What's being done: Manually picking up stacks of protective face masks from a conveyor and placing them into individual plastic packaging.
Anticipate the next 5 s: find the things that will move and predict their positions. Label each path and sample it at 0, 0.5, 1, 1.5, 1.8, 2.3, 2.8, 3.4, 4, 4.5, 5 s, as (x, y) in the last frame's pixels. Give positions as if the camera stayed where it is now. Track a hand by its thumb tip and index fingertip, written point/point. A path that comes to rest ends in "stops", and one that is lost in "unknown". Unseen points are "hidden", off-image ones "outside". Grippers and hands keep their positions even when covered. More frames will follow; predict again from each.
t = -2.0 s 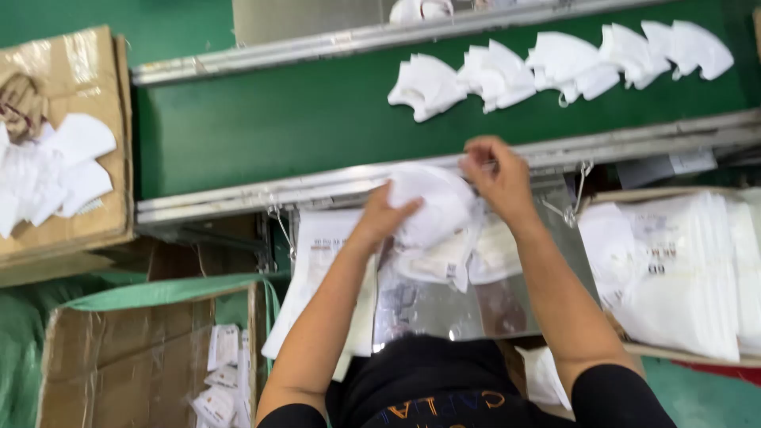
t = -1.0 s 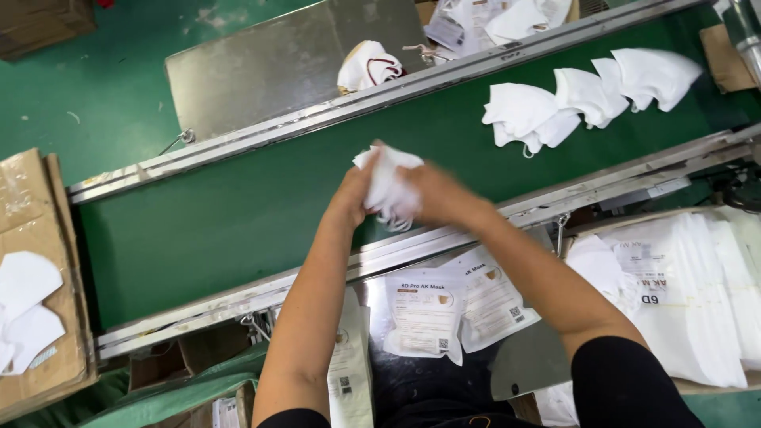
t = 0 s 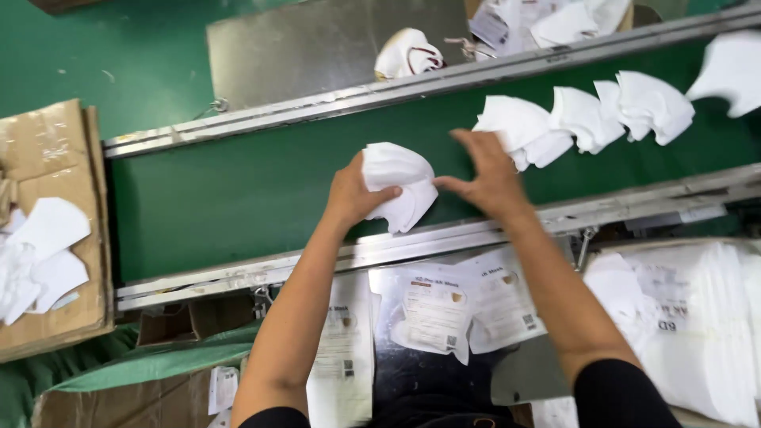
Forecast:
stack of white face masks: (400, 184) (403, 180) (402, 190) (409, 203) (452, 156) (406, 215) (398, 228) (455, 272) (437, 292) (426, 248) (425, 303)
printed plastic mask pouch: (341, 331) (341, 331) (341, 331) (341, 331) (341, 331) (341, 331) (341, 331) (353, 313) (418, 353) (404, 292) (382, 333)
left hand: (398, 190)/(380, 155) (395, 153)/(390, 159) (411, 221)/(394, 148) (413, 201)/(395, 153) (331, 191)/(314, 175) (412, 228)/(402, 178) (373, 248)/(343, 200) (334, 288)/(332, 284) (406, 321)/(403, 315) (408, 325)/(402, 311) (396, 329)/(399, 319)
right hand: (436, 184)/(455, 132) (416, 201)/(417, 170) (392, 216)/(405, 129) (413, 182)/(415, 164) (406, 182)/(412, 162) (410, 220)/(414, 185) (414, 227)/(418, 203) (451, 273)/(461, 233) (418, 310)/(408, 260) (423, 255)/(426, 228) (433, 280)/(417, 247)

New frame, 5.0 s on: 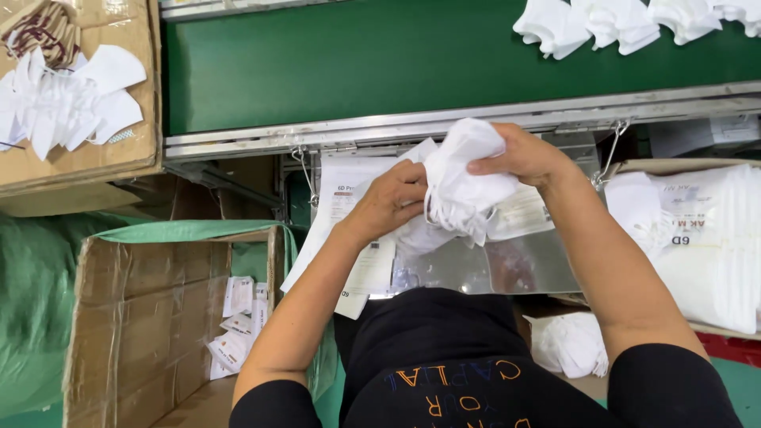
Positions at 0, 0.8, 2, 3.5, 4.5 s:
stack of white face masks: (466, 176) (456, 175) (430, 140) (436, 204) hidden
printed plastic mask pouch: (416, 208) (400, 217) (412, 201) (444, 224) (434, 204)
left hand: (430, 209)/(435, 197) (425, 205)/(424, 193) (416, 186)/(420, 177) (442, 227)/(429, 195) (421, 188)/(417, 184)
right hand: (472, 166)/(459, 137) (469, 169)/(455, 149) (438, 150)/(443, 125) (468, 234)/(457, 219) (428, 203)/(427, 195)

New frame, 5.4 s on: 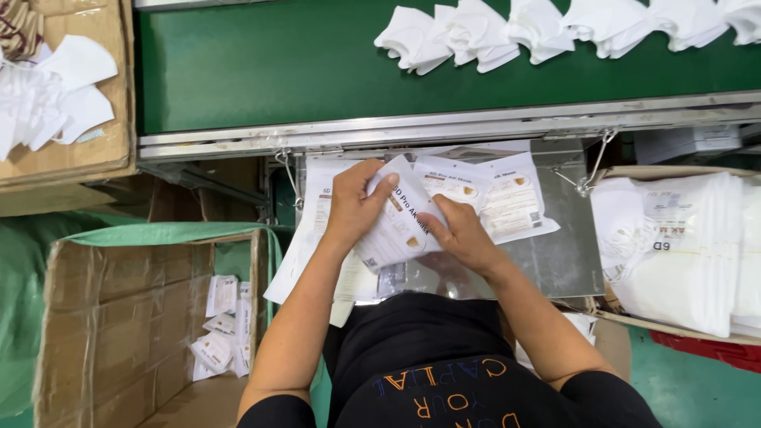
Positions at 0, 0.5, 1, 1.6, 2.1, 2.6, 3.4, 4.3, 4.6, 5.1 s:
stack of white face masks: (411, 39) (411, 39) (411, 39) (357, 52) (404, 38) (436, 72) (415, 43) (372, 95) (428, 101) (407, 164)
printed plastic mask pouch: (398, 216) (465, 185) (496, 173) stops
printed plastic mask pouch: (323, 212) (323, 212) (323, 212) (323, 212) (323, 212) (323, 212) (323, 212) (323, 212) (347, 201) (383, 202)
left hand: (395, 179)/(390, 177) (436, 151)/(416, 142) (338, 77)/(336, 78) (351, 55)/(330, 47) (393, 55)/(379, 21) (434, 88)/(427, 20) (344, 36)/outside (371, 106)/(351, 61) (343, 169)/(337, 165) (390, 191)/(387, 177)
right hand: (419, 217)/(422, 214) (547, 124)/(567, 117) (499, 14)/(498, 5) (414, 36)/(420, 2) (415, 90)/(435, 6) (422, 97)/(432, 21) (401, 38)/(413, 19) (375, 109)/(371, 72) (444, 88)/(430, 81) (408, 172)/(410, 135)

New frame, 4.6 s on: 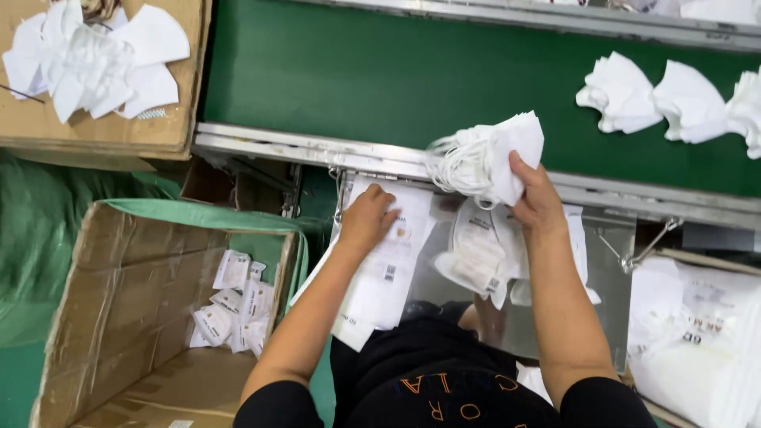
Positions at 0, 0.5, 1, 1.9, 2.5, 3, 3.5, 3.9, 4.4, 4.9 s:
stack of white face masks: (493, 160) (461, 220) (482, 203) (503, 192) (444, 197) (460, 223) (463, 258) (466, 266) hidden hidden
printed plastic mask pouch: (390, 238) (431, 255) (459, 243) (430, 262) (448, 249) (442, 281) (439, 297) (451, 299) (457, 282) (455, 275)
left hand: (392, 205)/(386, 199) (440, 244)/(442, 231) (456, 270)/(454, 255) (440, 264)/(442, 259) (457, 257)/(455, 251) (454, 256)/(445, 214) (454, 281)/(439, 241) (479, 282)/(466, 245) (445, 254)/(443, 248) (436, 222)/(433, 223)
right hand: (514, 154)/(499, 141) (460, 227)/(469, 191) (478, 228)/(481, 204) (480, 235)/(477, 197) (458, 218)/(452, 187) (483, 252)/(459, 207) (479, 282)/(466, 264) (481, 285)/(470, 273) (469, 263)/(471, 249) (495, 288)/(497, 286)

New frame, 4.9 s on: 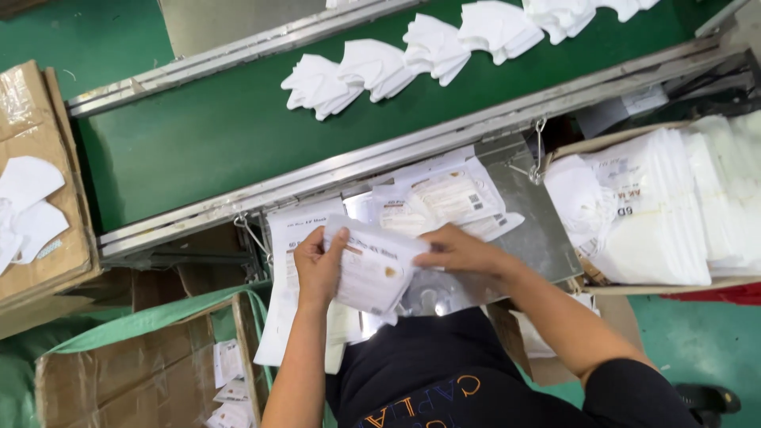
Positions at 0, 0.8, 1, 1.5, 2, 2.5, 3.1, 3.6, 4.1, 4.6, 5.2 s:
stack of white face masks: (321, 86) (321, 86) (318, 40) (287, 9) (272, 42) (231, 67) outside (204, 61) (259, 85) (261, 142) (326, 172)
printed plastic mask pouch: (375, 267) (386, 217) stops
printed plastic mask pouch: (295, 256) (295, 256) (295, 256) (295, 256) (295, 256) (295, 256) (295, 256) (295, 256) (295, 256) (311, 254) (338, 240)
left hand: (344, 231)/(344, 232) (306, 95)/(275, 88) (336, 109)/(303, 104) (354, 102)/(335, 73) (358, 124)/(342, 82) (346, 133)/(319, 78) (230, 119)/(219, 110) (359, 134)/(341, 84) (362, 152)/(339, 105) (316, 239)/(309, 234) (335, 245)/(330, 240)
right hand: (418, 261)/(423, 258) (436, 58)/(436, 38) (370, 116)/(373, 67) (375, 124)/(373, 60) (343, 119)/(337, 63) (322, 120)/(329, 78) (345, 70)/(348, 56) (344, 104)/(345, 87) (349, 150)/(351, 99) (367, 144)/(370, 112) (353, 209)/(344, 172)

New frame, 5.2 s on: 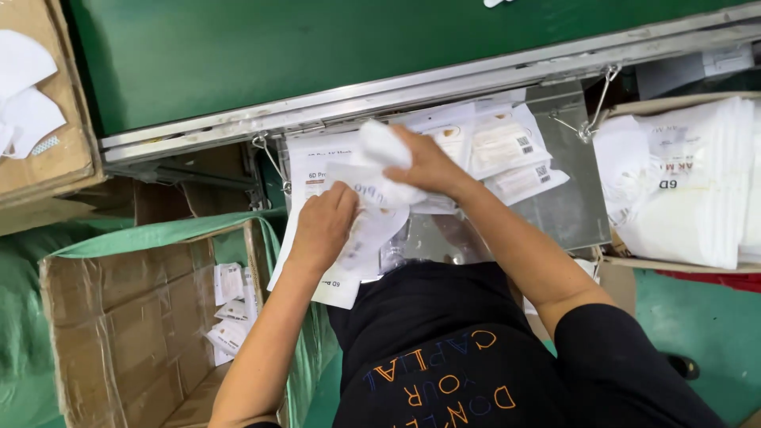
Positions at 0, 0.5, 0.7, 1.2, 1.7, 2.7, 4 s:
stack of white face masks: (386, 155) (406, 173) (404, 142) (358, 123) (375, 157) hidden hidden
printed plastic mask pouch: (440, 143) (440, 143) (440, 143) (440, 143) (440, 143) (440, 143) (440, 175)
printed plastic mask pouch: (371, 214) (343, 197) (346, 237) (314, 183) (368, 232) (429, 238) (511, 170)
left hand: (360, 211)/(357, 205) (370, 200)/(374, 187) (378, 215)/(383, 203) (384, 192)/(380, 184) (383, 193)/(345, 152) (419, 198)/(411, 191) (443, 171)/(398, 161)
right hand: (385, 173)/(380, 128) (429, 172)/(404, 148) (408, 149)/(388, 117) (362, 148)/(356, 110) (415, 182)/(381, 149) (435, 219)/(427, 214) (536, 162)/(541, 130)

